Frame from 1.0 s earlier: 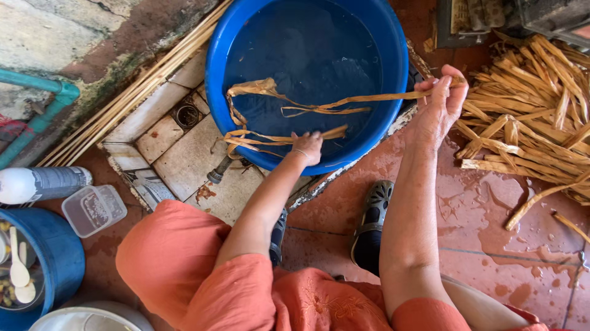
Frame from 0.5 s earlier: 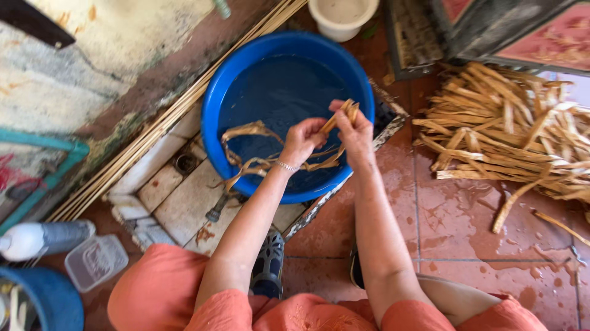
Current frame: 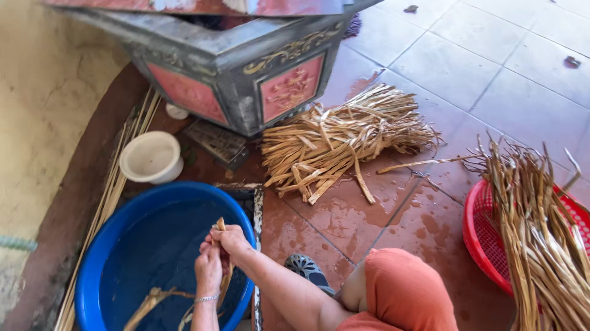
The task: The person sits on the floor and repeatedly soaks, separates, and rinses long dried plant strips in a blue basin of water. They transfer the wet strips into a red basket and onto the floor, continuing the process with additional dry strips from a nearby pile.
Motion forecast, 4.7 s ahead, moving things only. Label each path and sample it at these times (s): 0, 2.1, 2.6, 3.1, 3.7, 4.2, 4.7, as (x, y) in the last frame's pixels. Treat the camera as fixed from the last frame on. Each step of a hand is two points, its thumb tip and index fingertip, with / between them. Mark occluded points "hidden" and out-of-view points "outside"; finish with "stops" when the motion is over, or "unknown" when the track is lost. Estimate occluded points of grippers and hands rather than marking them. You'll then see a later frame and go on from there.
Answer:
small bunch of wet plant strips: (224, 262) (237, 245) (240, 232) (233, 236) (183, 251) (181, 264) (176, 271)
right hand: (207, 224)/(205, 234) (239, 189)/(234, 201) (217, 209)/(212, 206) (213, 221)/(218, 217) (180, 254)/(169, 243) (175, 267)/(171, 260) (176, 277)/(173, 271)

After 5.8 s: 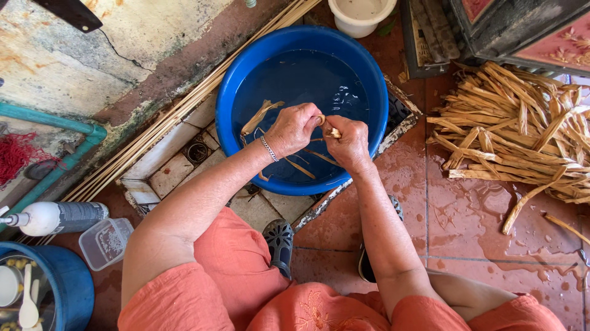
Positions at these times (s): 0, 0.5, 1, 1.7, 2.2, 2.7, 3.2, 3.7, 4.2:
small bunch of wet plant strips: (324, 129) (336, 124) (338, 107) (327, 121) (328, 123) (297, 117) (295, 121) (287, 124) (347, 137)
left hand: (321, 117)/(318, 117) (321, 113)/(326, 114) (301, 119)/(309, 110) (306, 115)/(315, 103) (314, 123)/(313, 128) (281, 100)/(281, 93) (275, 112)/(278, 104) (274, 114)/(277, 107) (291, 93)/(288, 85)
right hand: (323, 121)/(324, 123) (358, 98)/(352, 97) (357, 113)/(361, 94) (331, 123)/(329, 114) (336, 120)/(332, 115) (298, 125)/(293, 112) (296, 126)/(293, 111) (288, 128)/(287, 117) (349, 103)/(340, 104)

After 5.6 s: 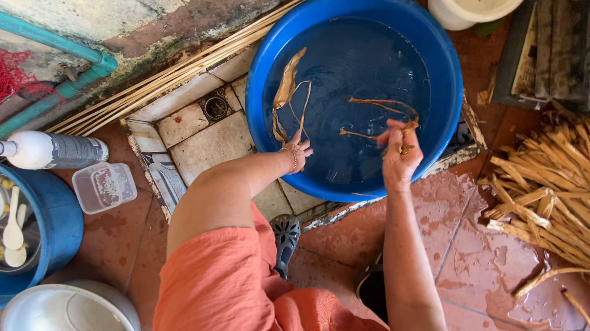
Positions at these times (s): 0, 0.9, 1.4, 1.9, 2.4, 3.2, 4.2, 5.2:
small bunch of wet plant strips: (404, 129) (378, 146) (406, 142) (490, 129) (404, 149) (385, 151) (401, 143) (402, 102)
left hand: (290, 167)/(298, 163) (371, 128)/(367, 129) (379, 151)/(371, 151) (302, 147)/(312, 131) (309, 121)/(313, 120) (324, 146)/(332, 139) (390, 163)/(378, 159) (293, 119)/(305, 106)
right hand: (398, 128)/(391, 123) (382, 118)/(371, 114) (467, 119)/(457, 121) outside/(578, 140) (408, 120)/(411, 116) (415, 116)/(413, 115) (471, 121)/(463, 120) unknown

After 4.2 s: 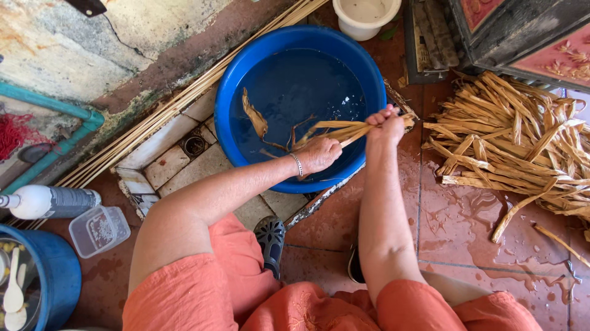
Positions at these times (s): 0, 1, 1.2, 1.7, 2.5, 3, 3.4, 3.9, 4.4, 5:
small bunch of wet plant strips: (350, 131) (343, 100) (342, 94) (324, 140) (333, 111) (345, 110) (358, 109) (381, 106) (324, 82) (484, 80)
short broad scrap of plant strip: (255, 117) (255, 117) (255, 117) (256, 153) (186, 140) (180, 226) (174, 224) hidden hidden hidden
left hand: (346, 150)/(337, 151) (262, 140)/(271, 127) (267, 144)/(277, 133) (259, 160)/(262, 159) (187, 151)/(189, 148) (175, 221)/(176, 216) (215, 182)/(210, 174) (376, 128)/(378, 85) (331, 58)/(333, 66) (339, 117)/(350, 78)

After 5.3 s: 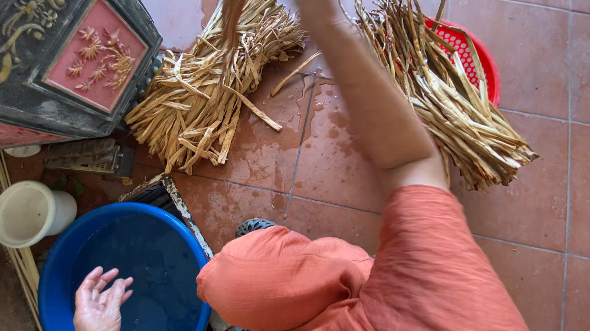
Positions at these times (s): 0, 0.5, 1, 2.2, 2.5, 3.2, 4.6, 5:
large tied bundle of dried plant strips: (207, 83) (207, 83) (207, 83) (207, 83) (207, 83) (207, 83) (126, 175) outside
single thin dried plant strip: (297, 72) (297, 72) (297, 72) (312, 60) (367, 61) (380, 75) hidden hidden
left hand: (122, 284)/(99, 270) (131, 281)/(116, 269) (133, 293)/(127, 284) unknown

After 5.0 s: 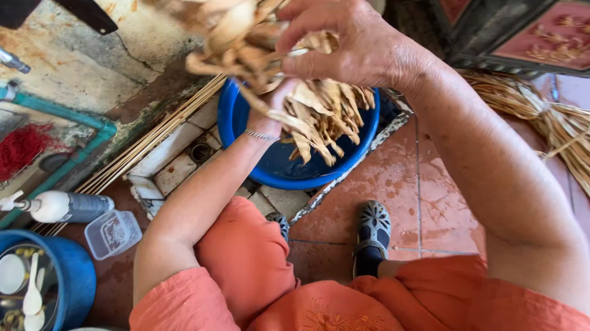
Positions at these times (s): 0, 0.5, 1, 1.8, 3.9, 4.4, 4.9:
large tied bundle of dried plant strips: (286, 78) (257, 132) (265, 141) (275, 138) (297, 140) (300, 136) (300, 134)
left hand: (297, 92)/(300, 75) (261, 177)/(246, 178) (283, 184)/(292, 150) (284, 155)/(291, 147) (335, 181)/(332, 180) (306, 204)/(276, 160) (295, 184)/(293, 177)
right hand: (297, 62)/(293, 43) (324, 149)/(322, 119) (304, 168)/(302, 134) (322, 151)/(320, 148) (528, 110)/(517, 109) unknown

